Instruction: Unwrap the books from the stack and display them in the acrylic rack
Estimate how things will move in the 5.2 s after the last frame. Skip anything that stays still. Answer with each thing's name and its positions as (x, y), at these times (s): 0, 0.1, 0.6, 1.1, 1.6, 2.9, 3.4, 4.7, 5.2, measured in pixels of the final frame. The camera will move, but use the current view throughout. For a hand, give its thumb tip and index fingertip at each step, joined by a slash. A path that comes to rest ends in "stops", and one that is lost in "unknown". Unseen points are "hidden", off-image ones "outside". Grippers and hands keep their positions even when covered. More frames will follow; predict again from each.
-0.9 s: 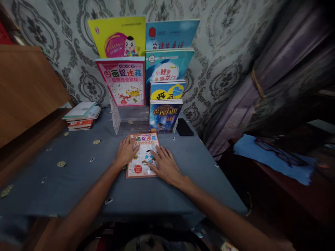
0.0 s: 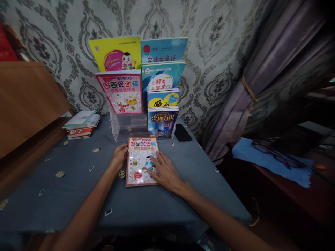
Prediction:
orange-bordered picture puzzle book: (143, 161) (143, 161) (144, 159) (143, 156) (142, 160) (138, 156) (136, 148) (131, 144) (127, 141)
left hand: (130, 148)/(129, 146) (131, 149)/(131, 147) (131, 147)/(131, 146) (129, 143)/(129, 142) (129, 142)/(130, 142) (123, 139)/(124, 139) (127, 139)/(124, 132) (120, 148)/(117, 142) (116, 145)/(115, 140)
right hand: (148, 171)/(150, 157) (148, 170)/(150, 157) (158, 159)/(158, 146) (158, 144)/(151, 148) (155, 144)/(148, 146) (150, 154)/(148, 154) (151, 148)/(149, 148) (149, 143)/(148, 145) (145, 140)/(144, 141)

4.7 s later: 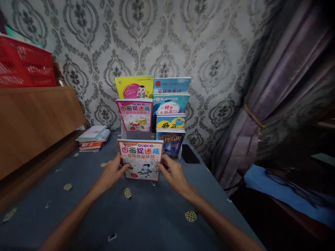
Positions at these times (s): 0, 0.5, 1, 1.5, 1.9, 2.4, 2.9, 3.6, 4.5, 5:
orange-bordered picture puzzle book: (141, 162) (138, 158) (136, 119) (137, 108) (137, 112) (136, 114) stops
left hand: (130, 165)/(128, 158) (127, 161)/(125, 157) (122, 124)/(119, 120) (123, 110)/(122, 103) (125, 114)/(123, 107) (125, 116)/(123, 109) (125, 117)/(122, 112) (124, 112)/(125, 113) (126, 111)/(126, 115) (124, 109)/(124, 116)
right hand: (158, 163)/(157, 165) (154, 159)/(152, 159) (153, 122)/(150, 120) (154, 112)/(151, 108) (153, 116)/(151, 113) (151, 118)/(148, 113) (151, 119)/(151, 105) (148, 118)/(147, 108) (145, 118)/(143, 108) (145, 118)/(143, 108)

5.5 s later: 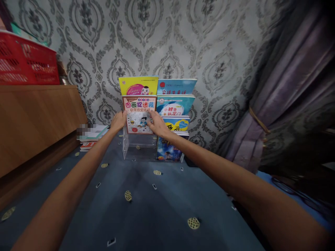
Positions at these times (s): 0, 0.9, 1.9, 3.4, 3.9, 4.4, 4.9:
left hand: (125, 110)/(125, 116) (125, 109)/(126, 114) (133, 118)/(136, 112) (152, 78)/(149, 74) (151, 75)/(147, 80) (151, 74)/(147, 80) (147, 75)/(145, 75)

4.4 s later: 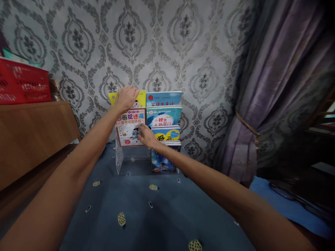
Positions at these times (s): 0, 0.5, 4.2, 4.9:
thin white booklet with a grey patch: hidden hidden (91, 147) (94, 159)
left hand: (139, 89)/(135, 94) (134, 90)/(132, 91) (89, 155)/(88, 153) unknown

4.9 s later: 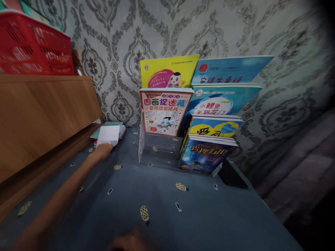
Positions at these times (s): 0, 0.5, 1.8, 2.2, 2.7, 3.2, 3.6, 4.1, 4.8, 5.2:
thin white booklet with a grey patch: (114, 142) (116, 152) (136, 201) (157, 202) (177, 206) (170, 202) (172, 200) stops
right hand: outside outside (159, 225)/(149, 218) (172, 209)/(163, 203) (170, 207)/(165, 193) (170, 202)/(162, 189) (163, 198)/(161, 184) (197, 199)/(190, 186) (201, 198)/(191, 183) (196, 201)/(191, 186)

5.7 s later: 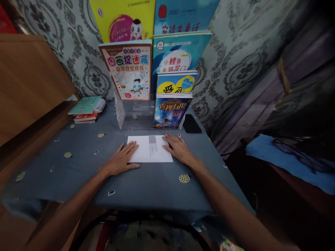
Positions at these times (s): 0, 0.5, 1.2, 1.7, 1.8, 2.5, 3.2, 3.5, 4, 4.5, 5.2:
left hand: (138, 165)/(140, 146) (138, 166)/(139, 146) (137, 166)/(150, 158) (140, 158)/(144, 159) (141, 154)/(142, 158) (135, 144)/(136, 140) (138, 145)/(142, 139) (139, 144)/(141, 140) (140, 144)/(143, 139) (155, 163)/(163, 159) (155, 170)/(163, 166)
right hand: (164, 145)/(162, 138) (150, 157)/(147, 147) (157, 151)/(157, 142) (166, 142)/(160, 145) (169, 139)/(162, 145) (160, 148)/(164, 151) (133, 140)/(131, 136) (143, 139)/(141, 135) (160, 139)/(157, 136) (159, 142)/(157, 136) (162, 154)/(158, 146)

